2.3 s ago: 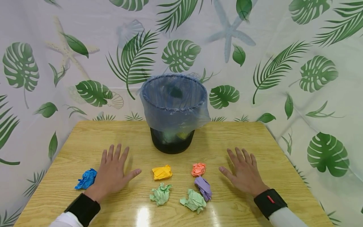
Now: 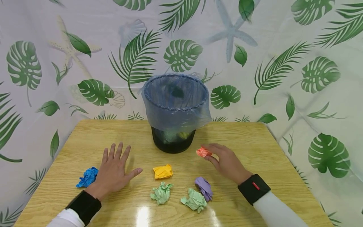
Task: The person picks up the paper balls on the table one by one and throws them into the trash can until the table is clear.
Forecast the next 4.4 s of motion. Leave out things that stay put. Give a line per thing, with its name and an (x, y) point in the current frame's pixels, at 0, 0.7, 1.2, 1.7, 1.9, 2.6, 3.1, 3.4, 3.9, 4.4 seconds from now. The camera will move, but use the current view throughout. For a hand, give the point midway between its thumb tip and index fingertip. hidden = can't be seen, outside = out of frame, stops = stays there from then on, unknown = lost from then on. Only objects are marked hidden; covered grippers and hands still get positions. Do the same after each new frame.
orange-red paper ball: (203, 152) (212, 118) (202, 100) (190, 94) (190, 94) (180, 133) stops
right hand: (207, 150) (215, 119) (206, 102) (195, 95) (195, 95) (199, 100) (209, 109) (213, 119) (213, 137) (208, 154)

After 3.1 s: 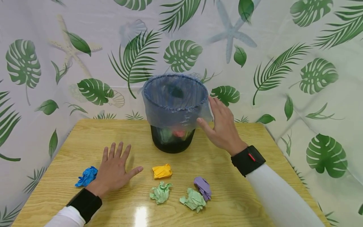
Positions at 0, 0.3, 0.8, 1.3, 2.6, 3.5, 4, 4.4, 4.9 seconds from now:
purple paper ball: (202, 187) (202, 187) (202, 187) (202, 187) (203, 182) (206, 168) (208, 141) (207, 118) (199, 98)
right hand: (208, 109) (213, 119) (212, 137) (208, 154) (203, 175) (207, 163) (210, 139) (210, 119) (203, 100)

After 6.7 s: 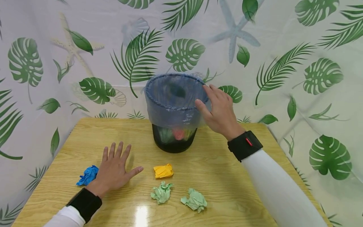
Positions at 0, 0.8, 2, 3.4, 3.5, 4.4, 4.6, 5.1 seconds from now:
blue paper ball: (88, 175) (88, 175) (88, 175) (103, 164) (106, 159) (133, 115) (138, 106) (151, 90)
right hand: (205, 96) (214, 125) unknown

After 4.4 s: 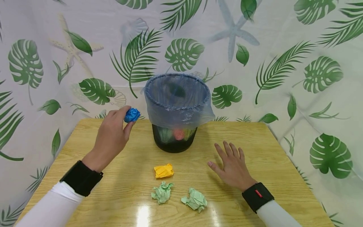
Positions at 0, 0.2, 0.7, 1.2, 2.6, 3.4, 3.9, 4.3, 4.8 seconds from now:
blue paper ball: (132, 115) (136, 106) (150, 90) (163, 89) hidden hidden hidden hidden hidden
left hand: (142, 115) (146, 108) (160, 93) (171, 92) (151, 121) (144, 142) unknown

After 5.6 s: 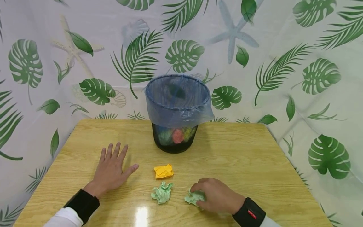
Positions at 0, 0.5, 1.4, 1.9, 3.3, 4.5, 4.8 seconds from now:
light green paper ball: (195, 197) (197, 184) (202, 126) (196, 93) hidden hidden hidden
right hand: (197, 191) (200, 179) (205, 125) (199, 94) (208, 105) (215, 149) (215, 154)

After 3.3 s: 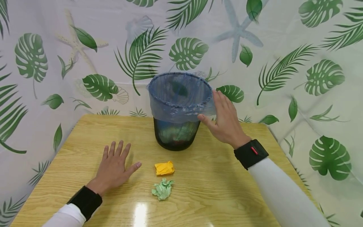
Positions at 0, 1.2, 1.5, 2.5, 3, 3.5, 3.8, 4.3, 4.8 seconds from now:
yellow paper ball: (164, 168) (164, 168) (164, 168) (166, 168) (168, 165) (171, 150) (174, 137) (176, 113) (175, 97)
right hand: (211, 104) (216, 147) (217, 152) (216, 156) stops

